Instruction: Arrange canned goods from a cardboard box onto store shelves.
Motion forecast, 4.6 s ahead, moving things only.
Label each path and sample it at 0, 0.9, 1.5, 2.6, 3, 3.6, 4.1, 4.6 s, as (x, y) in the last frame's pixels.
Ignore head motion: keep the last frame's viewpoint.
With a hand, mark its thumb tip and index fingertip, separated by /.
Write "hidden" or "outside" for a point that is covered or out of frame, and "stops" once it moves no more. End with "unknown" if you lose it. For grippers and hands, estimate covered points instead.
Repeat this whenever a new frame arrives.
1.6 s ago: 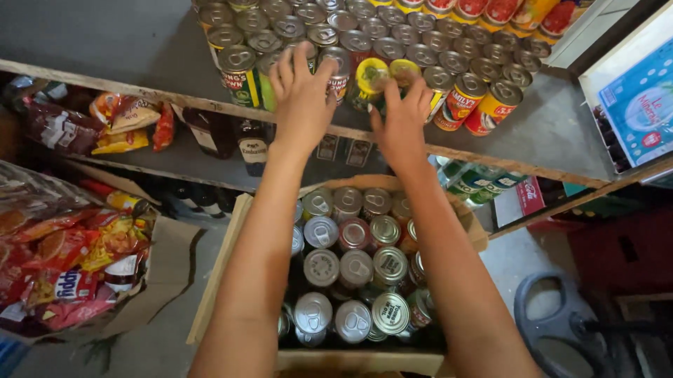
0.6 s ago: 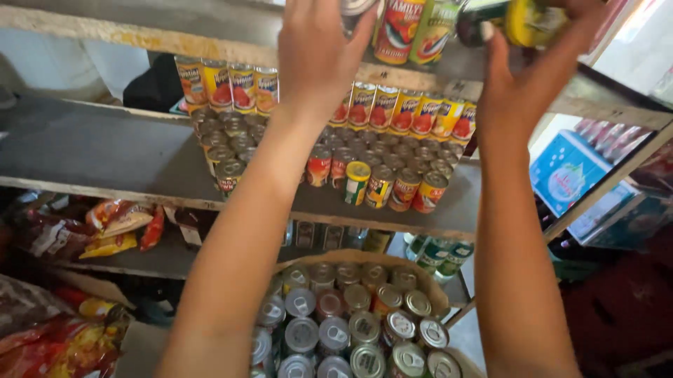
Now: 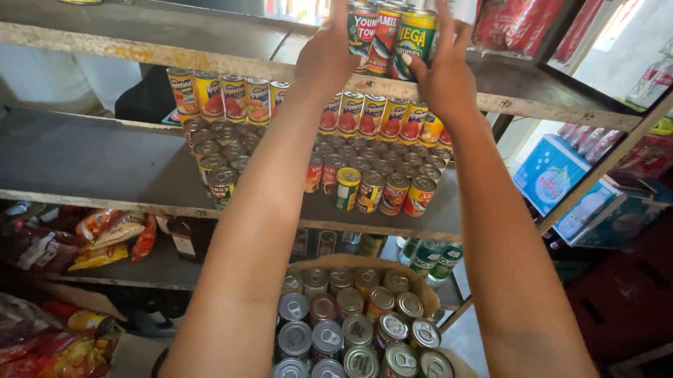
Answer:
red Young's Town sardine can: (361, 36) hidden hidden hidden hidden (334, 20) (334, 20) hidden
green Mega sardine can with yellow lid: (413, 45) (400, 55) hidden hidden (395, 36) (395, 36) (395, 36) hidden
green Mega sardine can with yellow lid: (347, 189) (347, 189) (347, 189) (344, 141) (361, 7) (371, 28) (361, 33) hidden
yellow and black Young's Town can: (369, 192) (369, 192) (369, 192) (390, 152) (457, 28) (421, 45) (409, 46) hidden
left hand: (361, 58)/outside (385, 53)/(359, 33) (337, 162)/(333, 149) (354, 162)/(341, 145) (372, 22)/outside (381, 50)/(362, 44) (390, 59)/(366, 48) (378, 153)/(372, 140)
right hand: (410, 60)/(443, 6) (414, 66)/(412, 51) (399, 174)/(403, 158) (384, 165)/(399, 149) (457, 28)/outside (425, 59)/(449, 33) (424, 67)/(433, 50) (463, 149)/(470, 139)

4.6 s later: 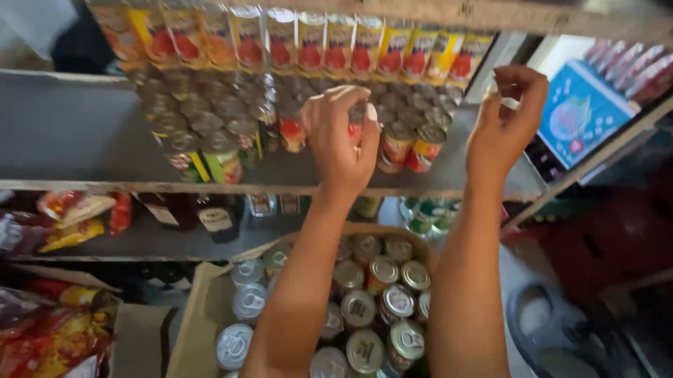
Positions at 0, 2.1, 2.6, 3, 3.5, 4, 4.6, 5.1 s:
red Family's sardine can: (394, 148) outside outside hidden hidden hidden outside hidden
red and yellow 555 sardine can: (425, 149) outside outside hidden hidden hidden outside outside
green Young's Town sardine can: (187, 159) (187, 159) (187, 159) (187, 159) (187, 159) (181, 149) (161, 114) hidden
light green can: (223, 159) (223, 159) (223, 159) (223, 159) (223, 159) (223, 151) (259, 109) outside
left hand: (372, 108)/(363, 89) outside outside unknown
right hand: (489, 91)/(499, 76) outside outside unknown

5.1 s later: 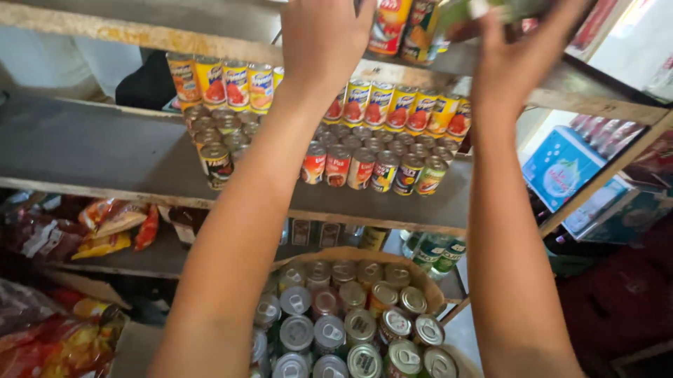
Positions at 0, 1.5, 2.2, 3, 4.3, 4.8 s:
green sardine can with yellow stripe: (247, 164) (247, 164) (246, 161) (246, 162) (331, 23) (326, 34)
green Young's Town sardine can: hidden hidden (267, 163) (282, 171) (398, 29) (383, 39)
left hand: outside (332, 57)/(324, 57) (244, 178)/(236, 152) (257, 172)/(239, 154) (344, 17)/outside (332, 31)/(313, 24)
right hand: (490, 27)/outside (443, 54)/(448, 57) (277, 189)/(276, 159) (276, 181)/(291, 169) (403, 42)/outside (390, 42)/(410, 17)

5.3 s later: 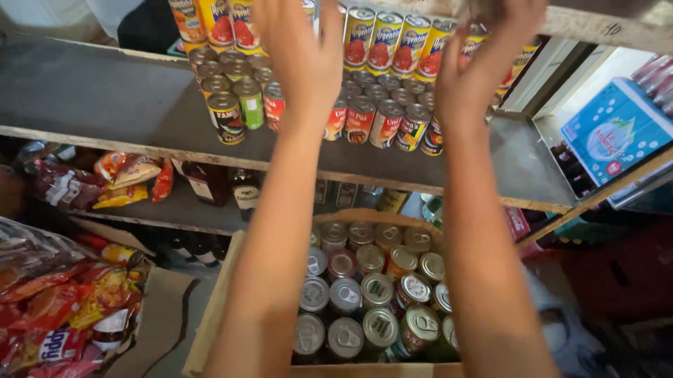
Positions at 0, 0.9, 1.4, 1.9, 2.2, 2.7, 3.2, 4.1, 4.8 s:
orange Uni-Pak squid can: (359, 121) (358, 100) (367, 85) outside outside outside outside outside outside
orange Uni-Pak squid can: (385, 125) (384, 106) (410, 89) outside outside outside outside outside outside
right hand: (461, 23)/outside (384, 124)/(395, 101) (394, 101)/(417, 82) outside outside outside outside outside outside

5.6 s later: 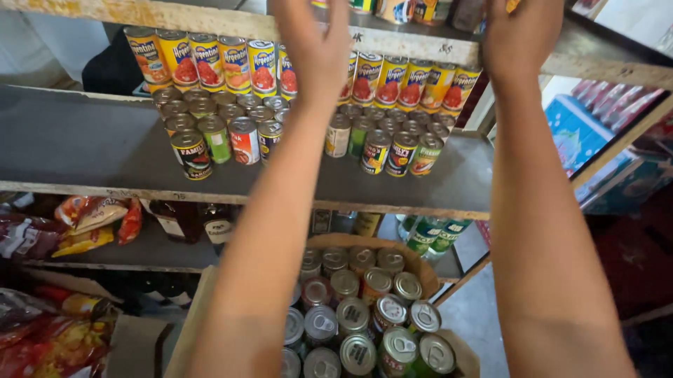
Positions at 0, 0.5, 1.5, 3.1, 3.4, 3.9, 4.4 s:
black and yellow Young's Town can: (374, 153) (369, 151) outside hidden hidden hidden hidden
black Family's sardine can: (400, 154) (393, 154) outside hidden hidden hidden hidden
black Family's sardine can: (269, 141) (269, 141) (269, 141) (269, 141) (262, 137) (253, 133) (251, 146)
red Uni-Pak can: (294, 143) (294, 143) (294, 143) (294, 143) (285, 139) (274, 134) (286, 147)
left hand: (355, 2)/outside (364, 169)/(370, 138) outside (434, 23)/(411, 28) (283, 121)/(276, 85) (257, 163)/(251, 128) (265, 161)/(246, 140)
right hand: (496, 1)/outside (403, 163)/(412, 134) outside (470, 41)/(477, 11) (358, 121)/(374, 84) (289, 165)/(289, 129) (285, 163)/(301, 144)

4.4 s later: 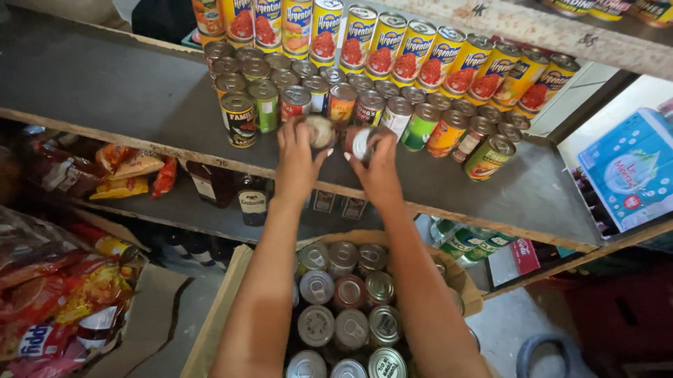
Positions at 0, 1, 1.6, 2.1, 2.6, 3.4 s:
black Family's sardine can: (317, 133) outside outside hidden hidden hidden
red Uni-Pak can: (359, 142) outside outside hidden hidden hidden
orange and yellow can: (447, 133) (447, 133) hidden hidden hidden (445, 155)
left hand: (328, 152)/(312, 126) outside (667, 18)/outside unknown
right hand: (349, 156)/(372, 138) outside outside outside outside (491, 181)/(521, 171)

